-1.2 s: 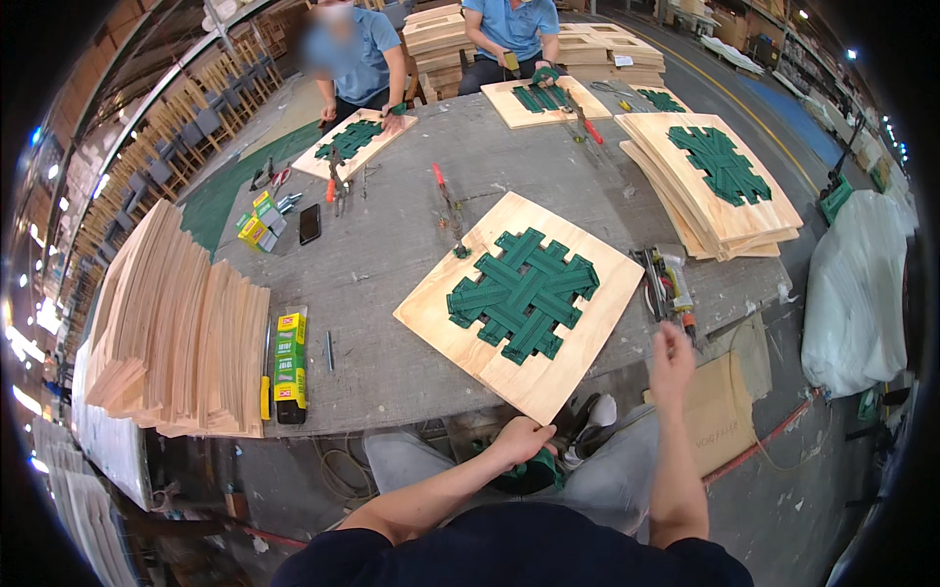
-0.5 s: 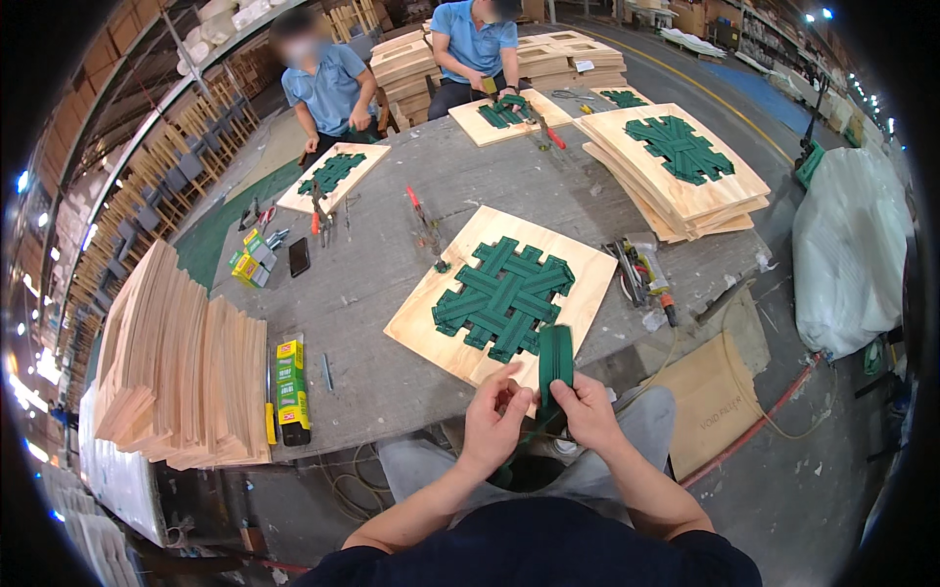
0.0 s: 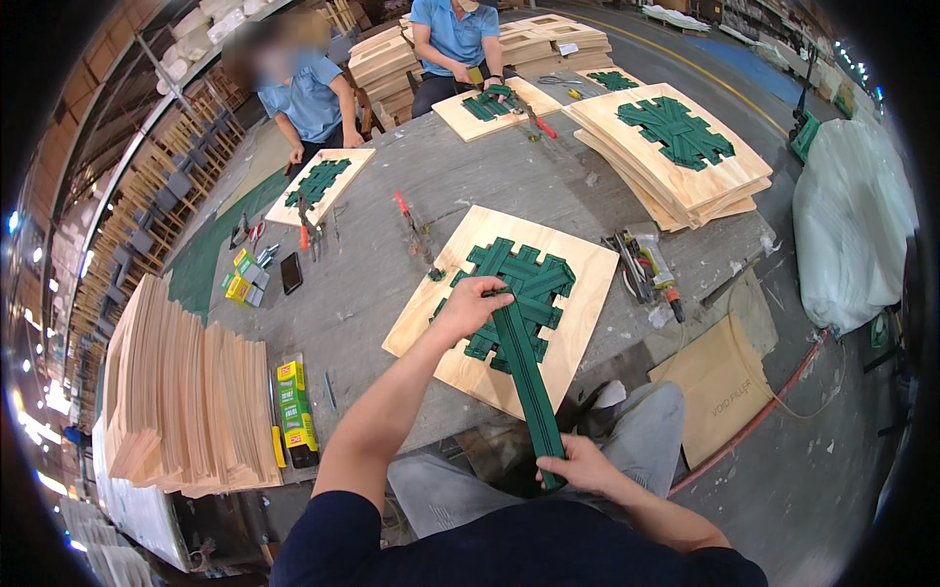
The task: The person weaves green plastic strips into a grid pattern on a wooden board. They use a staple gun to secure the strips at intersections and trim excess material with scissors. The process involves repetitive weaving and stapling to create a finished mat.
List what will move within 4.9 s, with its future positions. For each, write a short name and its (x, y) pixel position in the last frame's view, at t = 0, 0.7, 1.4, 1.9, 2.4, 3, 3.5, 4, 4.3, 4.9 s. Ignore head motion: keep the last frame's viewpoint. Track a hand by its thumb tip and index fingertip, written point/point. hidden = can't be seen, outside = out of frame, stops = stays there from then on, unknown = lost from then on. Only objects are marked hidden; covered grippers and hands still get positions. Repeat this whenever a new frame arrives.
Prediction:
long green webbing strip: (529, 384) (515, 340) (523, 406) (520, 403) (509, 364) (509, 347) (519, 338) (533, 341) stops
left hand: (514, 301)/(515, 299) (515, 311)/(509, 303) (500, 281)/(506, 281) (509, 280)/(507, 283) (500, 248)/(496, 250) (478, 269)/(484, 239) (500, 263)/(498, 236) (496, 251)/(498, 238) (487, 257)/(493, 242) (493, 263)/(494, 266)
right hand: (539, 461)/(541, 461) (503, 334)/(518, 325) (536, 290)/(508, 294) (518, 287)/(496, 296) (536, 370)/(561, 376) (506, 375)/(522, 353) (515, 373)/(520, 359) (549, 385)/(540, 381) (581, 412)/(576, 408) (510, 263)/(511, 258)

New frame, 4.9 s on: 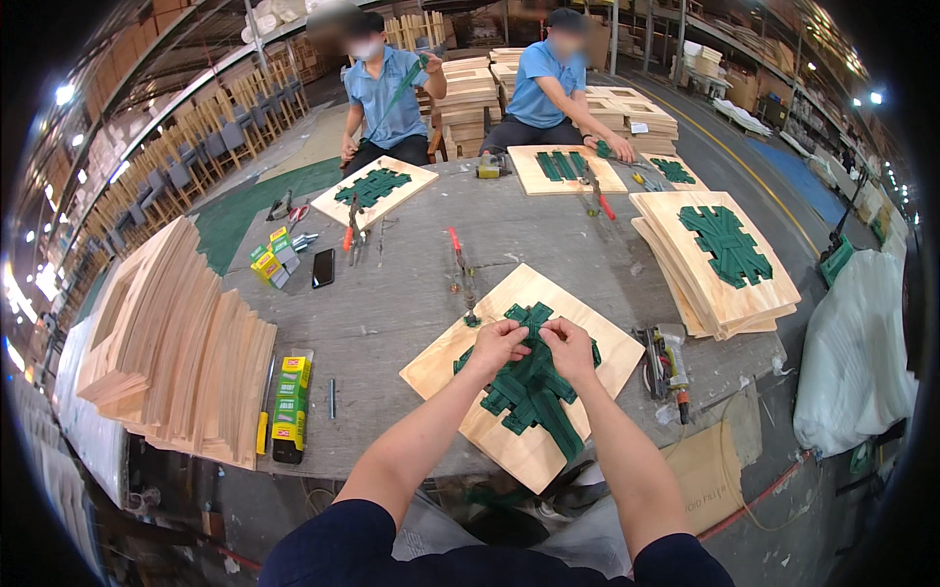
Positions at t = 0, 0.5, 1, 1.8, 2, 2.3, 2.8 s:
left hand: (527, 326)/(526, 329) (524, 325)/(525, 329) (523, 326)/(521, 318) (528, 328)/(522, 308) (539, 327)/(533, 307) (527, 327)/(520, 306) (531, 326)/(524, 305)
right hand: (543, 330)/(544, 326) (538, 333)/(538, 327) (536, 322)/(536, 319) (529, 303)/(532, 302) (544, 297)/(545, 295) (652, 322)/(652, 322) (665, 358)/(673, 358)

